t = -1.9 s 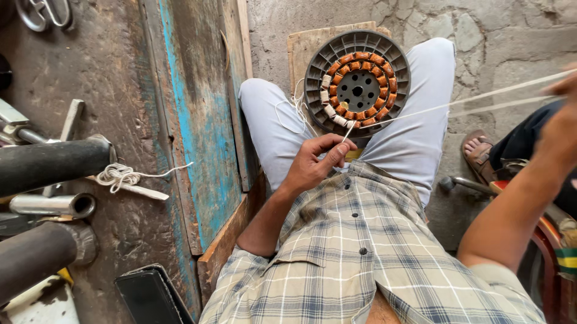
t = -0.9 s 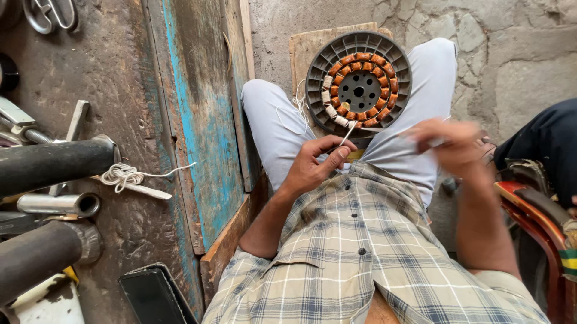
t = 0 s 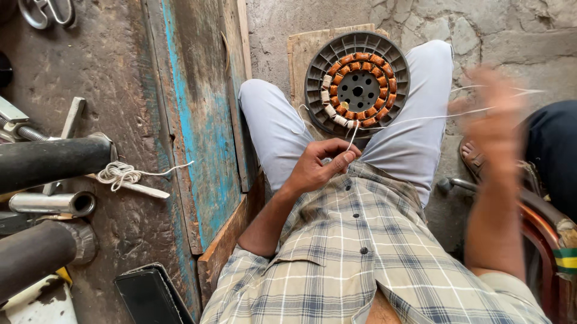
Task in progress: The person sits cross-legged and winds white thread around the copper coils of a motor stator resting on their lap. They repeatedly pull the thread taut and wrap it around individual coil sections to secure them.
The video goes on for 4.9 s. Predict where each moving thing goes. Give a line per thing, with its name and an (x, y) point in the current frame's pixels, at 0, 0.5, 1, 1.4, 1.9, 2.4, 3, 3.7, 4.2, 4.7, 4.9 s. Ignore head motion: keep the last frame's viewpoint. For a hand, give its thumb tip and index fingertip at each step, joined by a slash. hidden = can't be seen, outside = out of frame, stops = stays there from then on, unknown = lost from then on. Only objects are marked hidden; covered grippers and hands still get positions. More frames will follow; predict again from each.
long white binding thread: (406, 121) (413, 122) (415, 121) (394, 123) (344, 131) (365, 105) (360, 95) (359, 95) (396, 140) (370, 133) (363, 151)
left hand: (351, 156)/(358, 154) (347, 150)/(355, 150) (350, 157)/(358, 155) (348, 166)/(356, 160) (336, 146)/(353, 148) (336, 107)/(338, 90) (350, 136)/(349, 115) (348, 138)/(353, 128) (359, 138)/(354, 127) stops
right hand: (443, 120)/(462, 94) (475, 101)/(496, 80) (517, 99)/(531, 86) (465, 116)/(458, 122) (351, 152)/(350, 138) (351, 146)/(354, 144) (356, 121)/(364, 118) (361, 105)/(368, 99) (474, 147)/(459, 150) (366, 158)/(377, 143) (357, 178)/(365, 168)

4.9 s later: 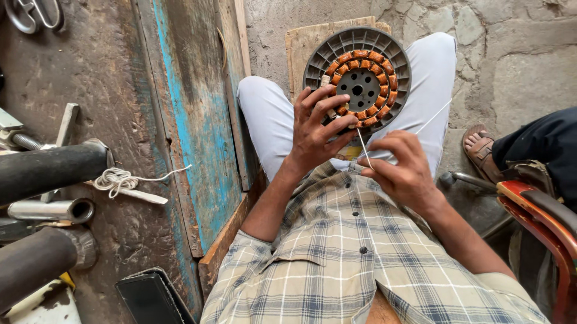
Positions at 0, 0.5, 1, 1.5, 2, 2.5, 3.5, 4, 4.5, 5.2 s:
long white binding thread: (364, 148) (355, 137) (348, 168) (412, 145) (368, 159) (382, 109) (355, 149) (358, 123) (347, 99) (348, 109)
left hand: (358, 133)/(353, 122) (357, 132)/(358, 123) (363, 140)/(360, 122) (364, 161)/(364, 157) (365, 178)/(361, 141) (260, 118)/(260, 111) (350, 165)/(351, 148) (330, 146)/(324, 118) (270, 109)/(254, 96) (329, 142)/(324, 124)
right hand: (358, 176)/(366, 166) (363, 162)/(363, 177) (345, 179)/(347, 176) (480, 136)/(479, 131) (384, 160)/(388, 149) (451, 108)/(461, 103) (363, 160)/(366, 150) (376, 150)/(380, 141) (421, 113)/(425, 107) (385, 139)/(391, 129)

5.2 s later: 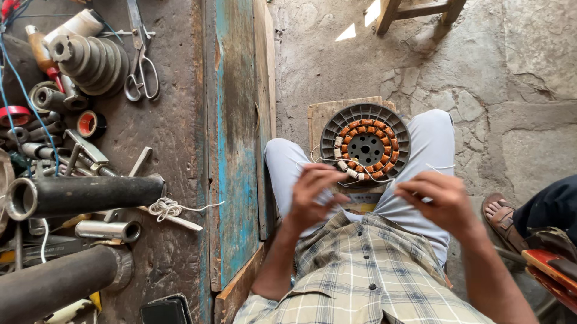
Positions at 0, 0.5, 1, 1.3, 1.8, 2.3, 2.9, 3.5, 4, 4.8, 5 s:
long white binding thread: (361, 167) (352, 164) (353, 179) (363, 169) (358, 166) (351, 168) (345, 176) (366, 188) (372, 204) (372, 187) (381, 188)
left hand: (343, 195)/(339, 179) (262, 161)/(263, 159) (307, 177)/(312, 181) (342, 193)/(333, 169) (290, 167)/(277, 157) (294, 159)/(295, 161) (291, 161)/(292, 163) (344, 193)/(347, 188) (371, 212)/(376, 203) (363, 202)/(360, 185) (371, 205)/(369, 197)
right hand: (396, 196)/(401, 187) (435, 172)/(440, 168) (399, 189)/(404, 183) (388, 199)/(391, 192) (417, 178)/(421, 173) (416, 185)/(419, 179) (408, 186)/(411, 180) (399, 193)/(397, 184) (394, 200)/(378, 184) (389, 192)/(387, 184) (385, 194)/(387, 187)

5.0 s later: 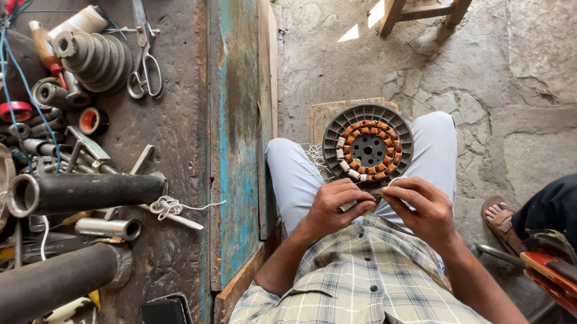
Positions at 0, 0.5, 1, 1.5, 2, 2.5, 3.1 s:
long white binding thread: (382, 190) (394, 195) (373, 192) (373, 187) (378, 186) (377, 179) (374, 176)
left hand: (372, 206)/(370, 198) (375, 205)/(372, 198) (363, 194)/(361, 189) (362, 193)/(358, 186) (361, 192)/(358, 184) (364, 196)/(361, 183) (369, 198)/(372, 191)
right hand: (387, 196)/(388, 188) (397, 204)/(403, 187) (385, 194)/(392, 188) (388, 185)/(398, 185) (394, 179)/(404, 182) (384, 168)/(389, 167) (374, 170)/(378, 161)

